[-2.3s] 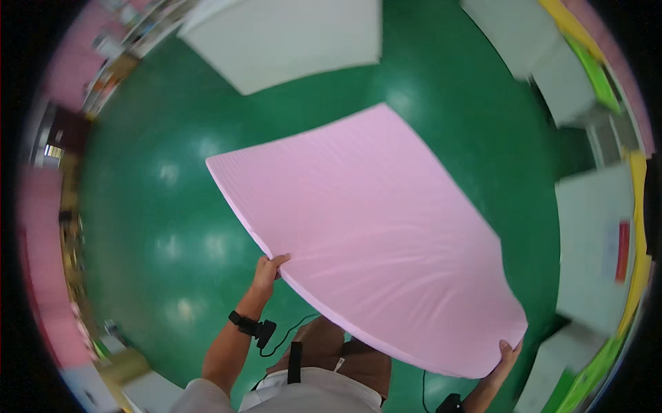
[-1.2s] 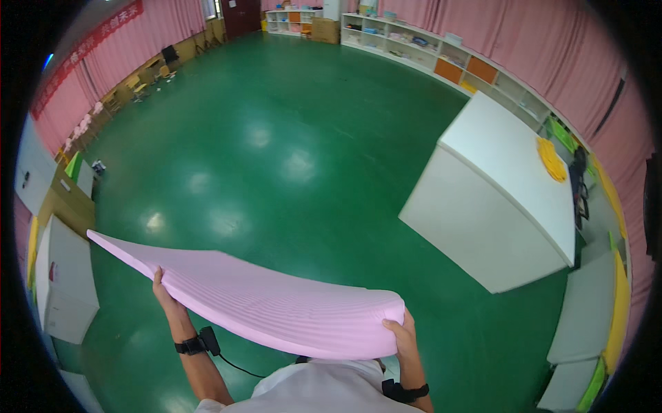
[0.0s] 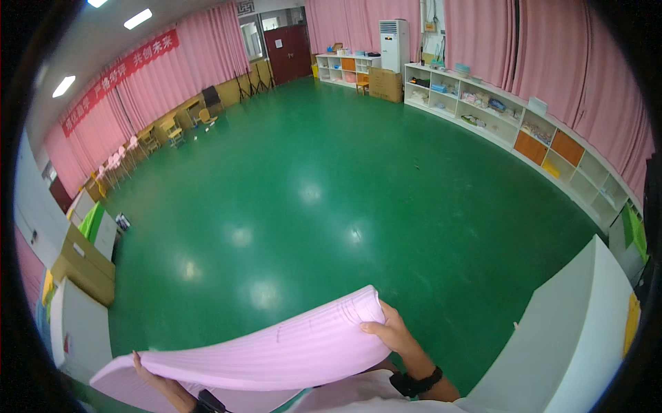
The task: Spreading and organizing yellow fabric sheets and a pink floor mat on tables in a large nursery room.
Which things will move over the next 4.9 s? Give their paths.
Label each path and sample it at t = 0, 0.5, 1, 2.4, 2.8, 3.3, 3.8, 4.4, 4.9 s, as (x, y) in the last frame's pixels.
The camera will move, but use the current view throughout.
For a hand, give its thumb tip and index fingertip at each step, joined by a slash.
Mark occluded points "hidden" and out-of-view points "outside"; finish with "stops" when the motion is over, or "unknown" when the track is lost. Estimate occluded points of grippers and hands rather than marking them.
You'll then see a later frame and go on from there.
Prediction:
pink floor mat: (259, 359) (273, 201) (276, 132) (246, 90) (232, 91) (217, 91) (199, 97) (176, 107) (159, 114)
left hand: (133, 349)/(138, 344) (165, 218)/(171, 218) (201, 140)/(203, 142) (211, 98)/(211, 99) (205, 100)/(205, 101) (194, 97)/(193, 99) (183, 101)/(182, 103) (161, 113)/(160, 114) (149, 117)/(149, 118)
right hand: (363, 321)/(359, 298) (340, 175)/(339, 169) (323, 117)/(323, 115) (266, 81)/(265, 82) (250, 83)/(249, 84) (233, 85)/(232, 86) (210, 92)/(208, 94) (186, 102)/(185, 104) (164, 111)/(163, 113)

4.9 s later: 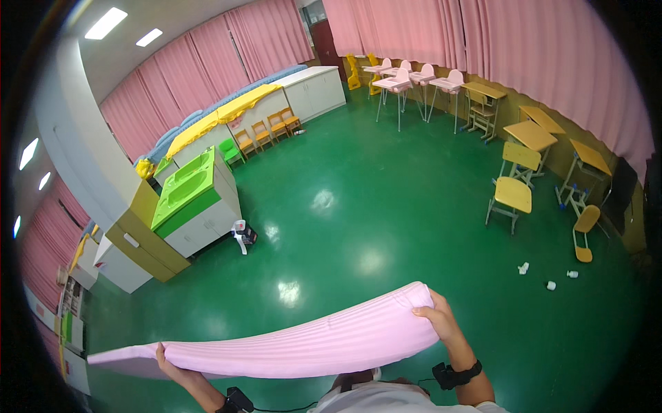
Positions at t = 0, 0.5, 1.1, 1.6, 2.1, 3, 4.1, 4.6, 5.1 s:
pink floor mat: (284, 353) (299, 182) (315, 111) (314, 83) (321, 63) (311, 48) (308, 41) (313, 51) (318, 53)
left hand: (157, 341)/(163, 339) (203, 199)/(207, 197) (247, 119)/(249, 121) (268, 85)/(268, 88) (288, 57)/(288, 59) (290, 37)/(288, 36) (292, 35)/(290, 35) (303, 44)/(302, 43) (310, 47)/(309, 46)
right hand: (417, 306)/(411, 290) (379, 161)/(377, 156) (359, 102)/(356, 102) (345, 77)/(344, 79) (343, 65)/(342, 66) (325, 55)/(325, 55) (312, 44)/(311, 45) (329, 60)/(329, 61) (339, 61)/(337, 63)

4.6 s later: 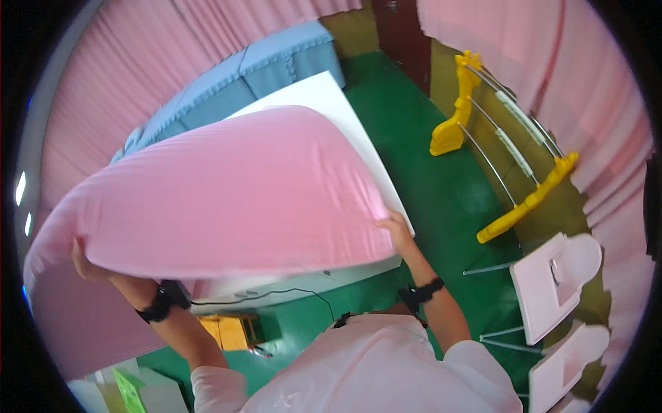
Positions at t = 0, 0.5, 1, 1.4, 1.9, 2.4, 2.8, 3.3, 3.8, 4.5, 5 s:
pink floor mat: (217, 206) (261, 223) (281, 232) (300, 236) (279, 225) (247, 212) (230, 213) (235, 209) (237, 221) (247, 222) (258, 205)
left hand: (88, 239)/(76, 232) (158, 231)/(139, 229) (179, 250)/(154, 240) (178, 285)/(172, 260) (235, 314)/(236, 312) (252, 292)/(257, 304) (218, 294)/(223, 306) (218, 283)/(225, 298) (220, 278)/(211, 304) (223, 283)/(223, 296) (277, 364)/(281, 366)
right hand: (378, 220)/(373, 211) (433, 232)/(424, 223) (447, 257)/(439, 249) (458, 281)/(451, 272) (431, 267)/(436, 254) (407, 230)/(418, 226) (411, 218)/(428, 211) (411, 202)/(428, 209) (406, 198)/(422, 207) (404, 193)/(420, 195) (419, 211)/(432, 220)

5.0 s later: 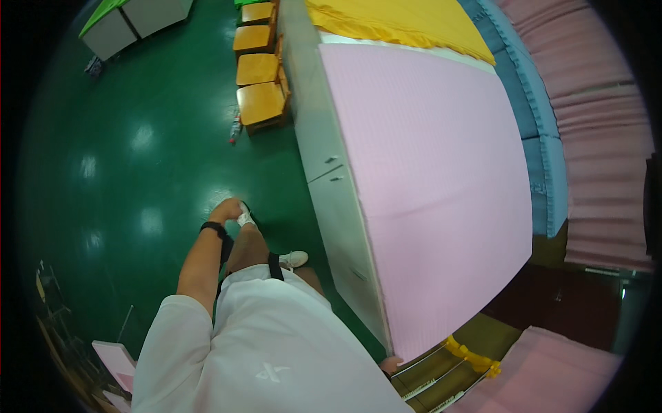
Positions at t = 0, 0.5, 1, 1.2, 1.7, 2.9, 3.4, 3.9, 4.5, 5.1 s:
pink floor mat: (434, 181) (433, 148) (433, 148) hidden hidden hidden hidden hidden hidden hidden
left hand: (241, 208)/(239, 211) (155, 210)/(157, 212) (124, 190)/(127, 192) (137, 205)/(141, 207) (88, 165)/(91, 167) (46, 123)/(47, 124) (43, 112)/(44, 113) unknown
right hand: (403, 356)/(391, 359) (315, 212)/(312, 216) (208, 62)/(212, 64) (155, 47)/(160, 48) (158, 56)/(161, 58) (73, 66)/(75, 68) (65, 61)/(66, 62) unknown

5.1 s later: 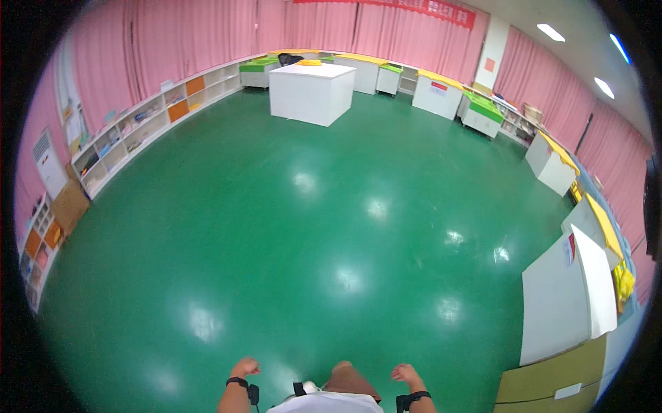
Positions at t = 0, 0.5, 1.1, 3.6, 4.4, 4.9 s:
left hand: (259, 363)/(259, 366) (282, 269)/(283, 273) (286, 187)/(286, 191) (239, 97)/(239, 98) (245, 83)/(245, 84) (272, 71)/(272, 72)
right hand: (396, 367)/(393, 370) (401, 283)/(400, 283) (377, 196)/(376, 199) (271, 73)/(275, 70) (276, 74)/(281, 71) (286, 71)/(292, 69)

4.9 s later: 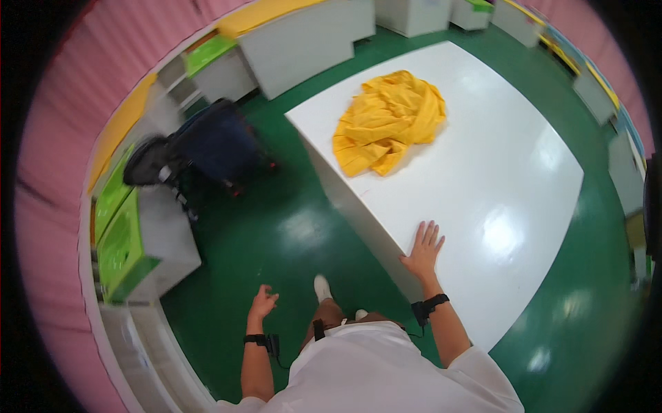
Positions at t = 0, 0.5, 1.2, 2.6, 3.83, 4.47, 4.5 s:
crumpled yellow fabric sheet: (389, 120) (388, 117) (416, 159) outside (547, 385) (559, 380) (562, 378)
left hand: (278, 294)/(270, 287) (376, 139)/(379, 103) (391, 166)/(394, 157) (471, 403)/(474, 401) (554, 312)/(552, 310) (587, 301)/(585, 300) (589, 301)/(587, 300)
right hand: (403, 253)/(426, 222) (394, 251)/(423, 223) (394, 249)/(421, 222) outside (546, 392)/(546, 393) (561, 377)/(562, 383) (562, 376)/(563, 383)

